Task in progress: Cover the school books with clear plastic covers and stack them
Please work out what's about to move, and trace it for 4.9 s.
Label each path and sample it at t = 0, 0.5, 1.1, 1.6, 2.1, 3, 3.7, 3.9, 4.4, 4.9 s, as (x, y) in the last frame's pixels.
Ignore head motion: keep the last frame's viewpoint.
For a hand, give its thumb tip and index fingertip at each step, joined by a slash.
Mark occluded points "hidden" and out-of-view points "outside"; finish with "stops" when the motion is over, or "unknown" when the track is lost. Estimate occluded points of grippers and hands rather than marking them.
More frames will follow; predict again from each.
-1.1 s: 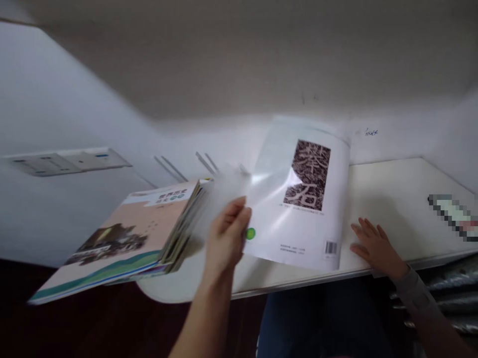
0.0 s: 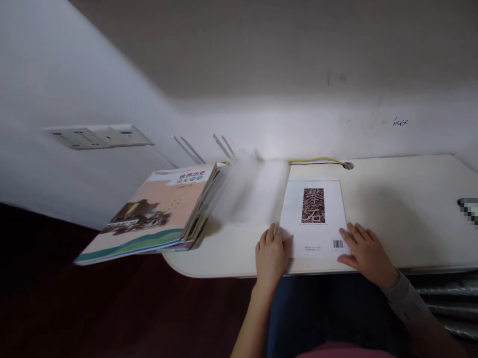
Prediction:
white and green calligraphy book: (314, 219) (314, 218) (321, 211) (330, 214) (334, 213) (339, 215) stops
left hand: (287, 238)/(280, 229) (290, 237)/(286, 225) (355, 245)/(362, 222) (376, 245)/(380, 231) (381, 244)/(383, 231) (400, 270)/(392, 241) (385, 245)/(379, 221) (384, 246)/(376, 217) (388, 246)/(383, 219) (391, 244)/(388, 212)
right hand: (339, 255)/(340, 231) (342, 254)/(342, 233) (367, 226)/(367, 242) (387, 254)/(386, 230) (390, 253)/(390, 227) (390, 252)/(390, 228) (397, 238)/(394, 223) (394, 231)/(396, 212) (393, 231)/(396, 212) unknown

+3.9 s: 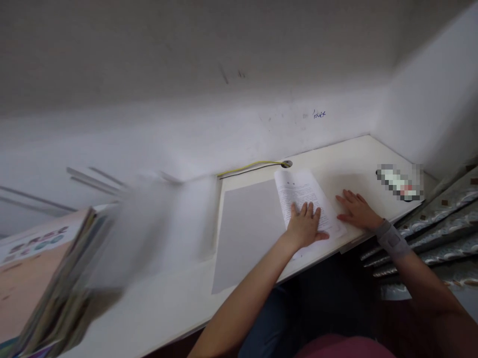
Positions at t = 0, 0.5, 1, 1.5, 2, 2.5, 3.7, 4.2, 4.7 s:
white and green calligraphy book: (282, 221) (283, 219) (284, 219) (284, 217) (289, 218) (290, 216) (290, 213) (292, 212) (295, 212)
clear plastic book cover: (282, 222) (282, 222) (282, 222) (282, 222) (286, 221) (284, 222) (287, 216) (288, 215) (291, 215)
left hand: (329, 235)/(320, 209) (332, 234)/(325, 209) (334, 230)/(328, 202) (334, 229)/(327, 199) (222, 254)/(211, 237) (210, 245)/(210, 238) (241, 277)/(228, 253) (239, 281)/(226, 255) (239, 283)/(227, 257)

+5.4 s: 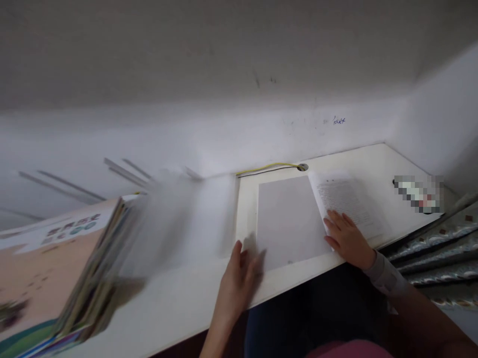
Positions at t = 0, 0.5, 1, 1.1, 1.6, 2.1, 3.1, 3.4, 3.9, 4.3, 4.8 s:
white and green calligraphy book: (319, 214) (319, 214) (319, 215) (319, 215) (311, 210) (324, 212) (296, 223) (296, 224) (302, 224) (318, 217) (321, 214)
clear plastic book cover: (314, 217) (314, 218) (315, 219) (315, 218) (276, 224) (246, 242) (256, 244) (255, 245) (263, 245) (280, 234) (285, 232)
left hand: (254, 259)/(238, 244) (251, 238)/(248, 233) (257, 235)/(254, 241) (261, 233)/(257, 240) (253, 204)/(254, 208) (180, 264)/(173, 249) (283, 253)/(275, 231) (274, 268)/(260, 247) (275, 268)/(262, 247) (300, 255)/(283, 237) (309, 249)/(294, 230)
right hand: (327, 237)/(323, 222) (314, 251)/(310, 236) (314, 250)/(310, 237) (307, 251)/(303, 239) (321, 208)/(313, 195) (358, 210)/(352, 201) (324, 270)/(321, 257) (321, 283)/(311, 257) (311, 296)/(299, 262) (329, 280)/(326, 258) (346, 212)/(347, 204)

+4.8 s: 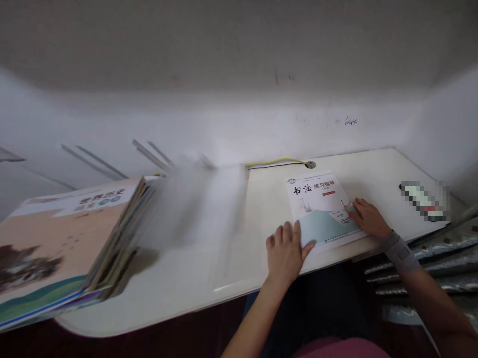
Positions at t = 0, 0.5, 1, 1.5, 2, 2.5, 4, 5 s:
white and green calligraphy book: (325, 211) (321, 209) (319, 212) (315, 210) (308, 215) (309, 216) (307, 221) (308, 228)
clear plastic book cover: (289, 224) (288, 222) (286, 226) (280, 226) (284, 225) (283, 227) (287, 230) (288, 235)
left hand: (311, 242)/(298, 223) (309, 235)/(297, 219) (314, 223)/(312, 235) (278, 237)/(269, 215) (261, 248)/(248, 225) (258, 246)/(245, 224) (259, 256)/(254, 238) (270, 267)/(267, 248)
right hand: (349, 211)/(351, 204) (346, 216)/(336, 202) (319, 231)/(312, 206) (296, 243)/(288, 221) (278, 249)/(274, 232) (273, 265)/(269, 238) (267, 281)/(265, 250) (267, 206)/(257, 201)

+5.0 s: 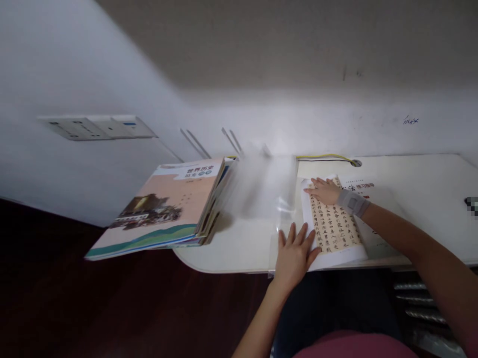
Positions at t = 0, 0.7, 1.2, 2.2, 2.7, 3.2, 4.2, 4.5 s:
clear plastic book cover: (336, 225) (337, 225) (348, 220) stops
left hand: (317, 249)/(314, 233) (316, 249)/(312, 230) (349, 237)/(337, 216) (349, 243)/(331, 220) (376, 249)/(354, 220) (364, 248)/(345, 224) (336, 238)/(327, 218) (288, 234)/(274, 219)
right hand: (313, 195)/(304, 189) (303, 197)/(298, 186) (359, 208)/(355, 194) (370, 208)/(365, 195) (370, 208)/(366, 194) (370, 208)/(366, 194) (359, 243)/(351, 227) (335, 234)/(339, 209)

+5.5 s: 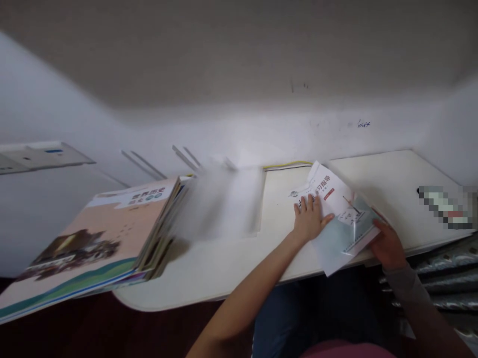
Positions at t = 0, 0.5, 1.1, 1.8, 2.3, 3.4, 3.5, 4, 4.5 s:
white and green calligraphy book: (336, 216) (338, 220) (337, 230) (322, 229) (321, 228) (320, 227) (320, 228) (319, 222) (318, 221)
clear plastic book cover: (338, 219) (338, 223) (337, 228) (322, 227) (321, 227) (319, 226) (319, 227) (317, 220) (317, 221)
left hand: (332, 214)/(316, 196) (326, 211)/(316, 198) (296, 201)/(291, 188) (298, 193)/(295, 186) (309, 210)/(305, 196) (288, 208)/(277, 198) (282, 206)/(274, 196) (280, 194)/(280, 185) (277, 194)/(277, 199)

